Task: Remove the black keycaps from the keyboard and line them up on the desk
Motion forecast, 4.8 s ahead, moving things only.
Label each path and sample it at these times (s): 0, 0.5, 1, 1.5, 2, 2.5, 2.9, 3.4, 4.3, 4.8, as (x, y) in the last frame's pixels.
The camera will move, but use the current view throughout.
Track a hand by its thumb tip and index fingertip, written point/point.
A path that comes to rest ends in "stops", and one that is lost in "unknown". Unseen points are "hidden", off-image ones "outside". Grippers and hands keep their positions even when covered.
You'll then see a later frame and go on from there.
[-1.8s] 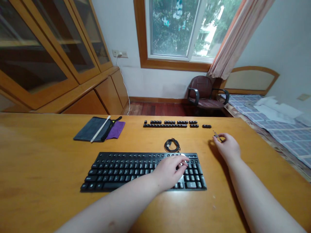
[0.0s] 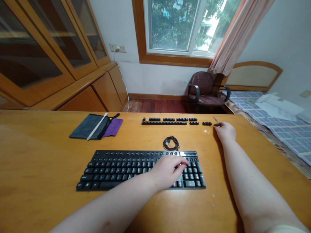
black keyboard: (142, 170) (142, 170) (142, 170) (142, 170) (142, 170) (142, 170) (142, 170) (131, 164) stops
keycap puller: (218, 122) (217, 123) (216, 123) (215, 123) (216, 123) (223, 122) (214, 124) (204, 147) (195, 144) (195, 142)
left hand: (184, 166)/(190, 166) (184, 166)/(190, 166) (184, 166)/(190, 166) (184, 167)/(190, 166) (184, 167)/(189, 166) (187, 178)/(190, 164) (189, 194)/(194, 168) (178, 178)/(185, 158) (183, 180)/(188, 160) (183, 180)/(188, 160)
right hand: (214, 126)/(216, 126) (215, 125)/(216, 126) (215, 125)/(215, 125) (214, 125)/(214, 124) (214, 125)/(214, 124) (219, 121)/(218, 122) (212, 121)/(205, 125) (202, 142)/(195, 147) (191, 141)/(189, 147) (190, 140)/(188, 147)

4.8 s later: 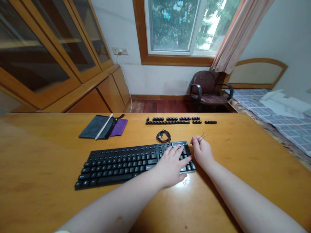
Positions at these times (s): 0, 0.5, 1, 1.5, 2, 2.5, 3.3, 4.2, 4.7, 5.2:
keycap puller: (198, 140) (190, 146) (191, 148) (196, 147) (201, 150) (203, 144) (194, 147) (221, 131) (221, 127) (222, 126)
long black keycap: (189, 153) hidden hidden hidden (188, 152) (188, 150) (185, 144) hidden hidden (217, 126)
left hand: (188, 177)/(192, 157) (188, 177)/(190, 158) (188, 177)/(190, 158) (188, 177)/(192, 158) (188, 177)/(191, 155) (188, 169)/(191, 160) (186, 162)/(191, 150) (185, 159)/(186, 143) stops
right hand: (193, 138)/(191, 145) (184, 146)/(185, 150) (186, 146)/(188, 150) (188, 144)/(189, 150) (191, 148)/(186, 149) (195, 140)/(191, 145) (183, 153)/(182, 141) (218, 133)/(219, 131) (216, 127)/(220, 128) (217, 127)/(222, 128)

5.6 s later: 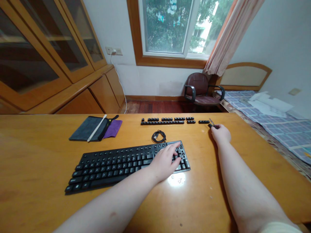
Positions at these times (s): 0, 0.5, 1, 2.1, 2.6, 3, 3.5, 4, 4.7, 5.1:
keycap puller: (215, 126) (215, 125) (215, 126) (215, 125) (215, 125) (214, 125) (214, 125) (214, 126) (224, 122) (229, 120)
right hand: (211, 127)/(214, 127) (211, 126)/(214, 127) (211, 128)/(214, 126) (211, 127)/(213, 127) (211, 127)/(213, 126) (211, 127)/(212, 126) (211, 127)/(212, 126) (211, 126)/(212, 126) (221, 123)/(217, 125) (228, 117)/(223, 119)

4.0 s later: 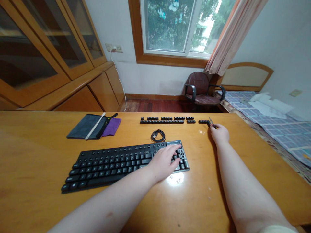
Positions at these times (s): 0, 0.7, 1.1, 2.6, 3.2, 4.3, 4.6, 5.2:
keycap puller: (214, 126) (224, 122) (229, 120) (226, 121) (188, 136) (180, 143) (180, 147) (182, 146)
left hand: (178, 160)/(181, 147) (178, 160)/(181, 147) (178, 160)/(181, 147) (178, 160)/(181, 147) (184, 171)/(186, 157) stops
right hand: (211, 126)/(212, 126) (221, 123)/(217, 125) (228, 117)/(223, 119) (222, 120)/(219, 122) (184, 137)/(180, 142) (173, 146)/(176, 150) (173, 150)/(176, 151) (175, 147)/(179, 151)

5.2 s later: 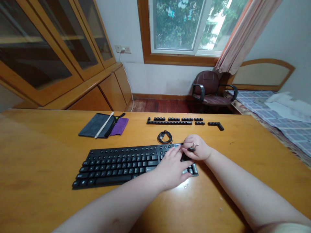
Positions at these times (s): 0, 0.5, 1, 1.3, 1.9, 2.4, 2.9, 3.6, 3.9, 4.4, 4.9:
keycap puller: (191, 149) (191, 147) (194, 144) (196, 140) (196, 139) (195, 143) (194, 152) (194, 146) (192, 145) (201, 143) (187, 147)
small black keycap: hidden hidden (186, 153) (186, 152) (182, 148) (179, 148) (178, 148) (175, 146) (174, 144) (172, 142) (175, 145)
left hand: (193, 176)/(194, 162) (193, 177)/(194, 162) (193, 177)/(194, 162) (192, 174)/(194, 162) (182, 153)/(181, 144) (179, 151)/(180, 144) (179, 152)/(181, 146) (177, 149)/(178, 146) (173, 145)/(177, 142) (171, 143)/(175, 137) (173, 147)/(174, 135)
right hand: (183, 150)/(187, 154) (183, 149)/(186, 153) (185, 145)/(186, 151) (186, 140)/(187, 149) (186, 139)/(184, 147) (184, 141)/(182, 148) (184, 152)/(183, 155) (184, 149)/(181, 153) (181, 146)/(180, 151) (191, 140)/(182, 139) (181, 149)/(173, 142)

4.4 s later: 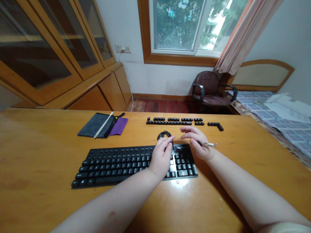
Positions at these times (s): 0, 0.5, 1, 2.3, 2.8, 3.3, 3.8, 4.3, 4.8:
keycap puller: (201, 143) (187, 148) (190, 143) (222, 123) (222, 123) (224, 121) stops
small black keycap: (172, 142) (175, 145) (180, 141) (217, 128) stops
left hand: (170, 143)/(175, 137) (173, 147)/(174, 136) (175, 149)/(173, 136) stops
right hand: (191, 140)/(182, 139) (181, 149)/(173, 142) (183, 143)/(179, 139) (217, 130)/(217, 128) (217, 129)/(218, 127) (218, 127)/(219, 125) (221, 126)/(223, 127) (221, 126)/(222, 127) (221, 123)/(219, 121)

